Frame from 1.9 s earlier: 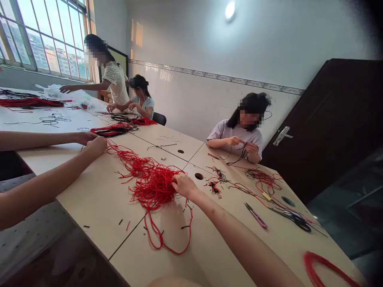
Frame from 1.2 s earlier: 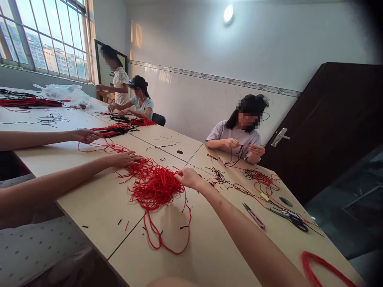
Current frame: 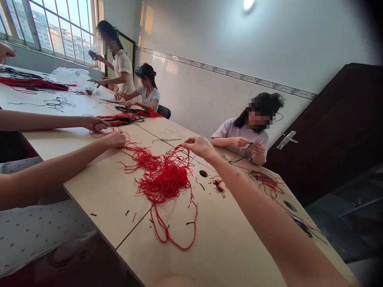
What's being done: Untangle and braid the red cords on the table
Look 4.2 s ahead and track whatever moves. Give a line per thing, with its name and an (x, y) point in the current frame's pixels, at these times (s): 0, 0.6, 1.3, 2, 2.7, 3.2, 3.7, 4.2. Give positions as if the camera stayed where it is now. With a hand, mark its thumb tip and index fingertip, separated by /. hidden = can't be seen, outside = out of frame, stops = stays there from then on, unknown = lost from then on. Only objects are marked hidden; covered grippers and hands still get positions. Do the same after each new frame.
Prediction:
single knotted red cord: (178, 151) (194, 97) (353, 228) outside outside outside outside outside
bundle of knotted red cords: hidden hidden hidden (371, 286) (379, 286) outside outside outside
left hand: (131, 124)/(125, 142) (141, 127)/(129, 139) unknown
right hand: (183, 146)/(182, 148) (217, 86)/(216, 89) (374, 219)/(362, 225) outside outside outside outside outside

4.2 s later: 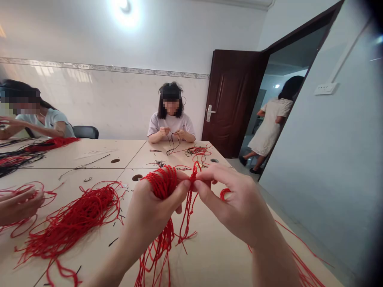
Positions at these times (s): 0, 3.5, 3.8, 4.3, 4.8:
single knotted red cord: (190, 203) (186, 190) (189, 192) (204, 199) (193, 201)
bundle of knotted red cords: (160, 223) (159, 216) (161, 218) (164, 216) (159, 210)
left hand: (185, 181)/(186, 186) (181, 175)/(180, 186) (184, 175)/(181, 186) (188, 176)/(181, 191) (179, 173)/(175, 186)
right hand: (198, 183)/(194, 187) (186, 231)/(172, 219) (207, 178)/(191, 166) (200, 174)/(198, 179) (190, 181)/(189, 185)

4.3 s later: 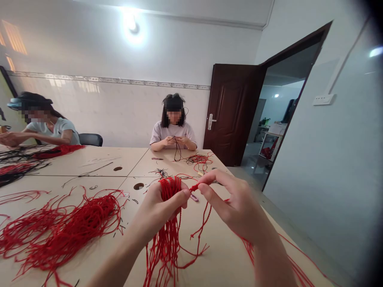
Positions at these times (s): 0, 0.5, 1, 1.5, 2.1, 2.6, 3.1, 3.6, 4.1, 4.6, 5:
single knotted red cord: (205, 211) (195, 213) (201, 201) (189, 212) (197, 209) (197, 189) (198, 187) (180, 197) (179, 204) (186, 209) (186, 209)
bundle of knotted red cords: (166, 227) (161, 221) (156, 217) (159, 220) (160, 224) (147, 225) (133, 225) (144, 222) (155, 222) (159, 221) (161, 218)
left hand: (190, 188)/(183, 203) (181, 185)/(177, 198) (175, 182)/(167, 199) (180, 185)/(174, 202) (181, 183)/(170, 203) (154, 169)/(145, 186) (133, 164)/(130, 167) (157, 171)/(167, 164) (169, 177)/(180, 168) (174, 179)/(183, 171) (179, 183)/(186, 175)
right hand: (201, 186)/(199, 191) (191, 193)/(190, 197) (200, 175)/(200, 175) (188, 196)/(182, 177) (194, 182)/(191, 186) (215, 160)/(214, 165) (246, 155)/(244, 157) (213, 169)/(219, 169) (178, 188)/(176, 190) (177, 186)/(181, 193) (179, 188)/(175, 193)

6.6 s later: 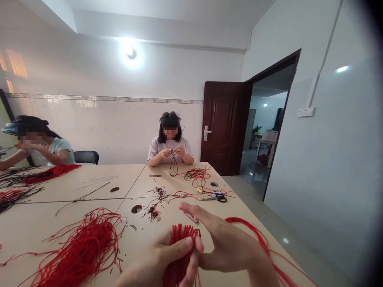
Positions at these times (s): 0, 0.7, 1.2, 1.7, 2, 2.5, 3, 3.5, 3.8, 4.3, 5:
bundle of knotted red cords: (181, 255) outside outside outside outside outside outside outside outside outside outside
left hand: (195, 235)/(198, 255) (253, 254)/outside (180, 283)/outside (139, 254)/(150, 239) (100, 235)/(113, 208) (184, 279)/outside (164, 246)/(164, 243) (165, 241)/(170, 241) (171, 250)/(179, 245) (171, 254)/(179, 245) (171, 255)/(179, 247)
right hand: (199, 255)/(181, 206) (212, 258)/(213, 266) (173, 266)/(175, 282) (158, 271)/(165, 272) (157, 263)/(159, 267) outside (198, 265)/(198, 266) (171, 252)/(168, 253) (169, 259)/(167, 253) (171, 259)/(168, 257) (171, 262)/(168, 260)

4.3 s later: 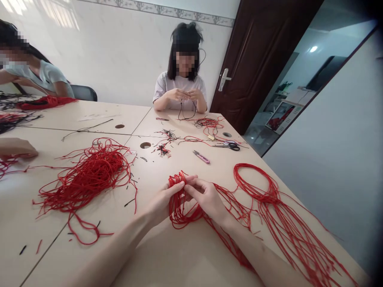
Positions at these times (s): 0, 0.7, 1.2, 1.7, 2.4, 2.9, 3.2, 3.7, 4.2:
right hand: (185, 186)/(181, 184) (185, 188)/(181, 186) (186, 188)/(184, 189) (185, 188)/(183, 189) (184, 190)/(183, 191) (192, 178)/(189, 180) (268, 73)/(272, 76) (183, 190)/(181, 195) (184, 191)/(181, 189)

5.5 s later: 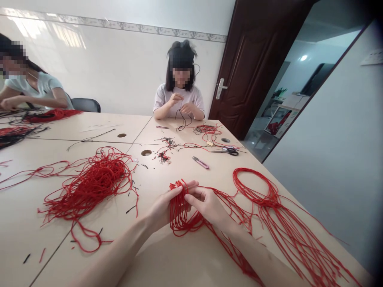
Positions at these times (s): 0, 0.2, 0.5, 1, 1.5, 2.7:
left hand: (184, 187)/(195, 183) (184, 187)/(194, 183) (184, 187)/(194, 182) (184, 189)/(195, 184) (187, 189)/(197, 182) (176, 179)/(196, 178)

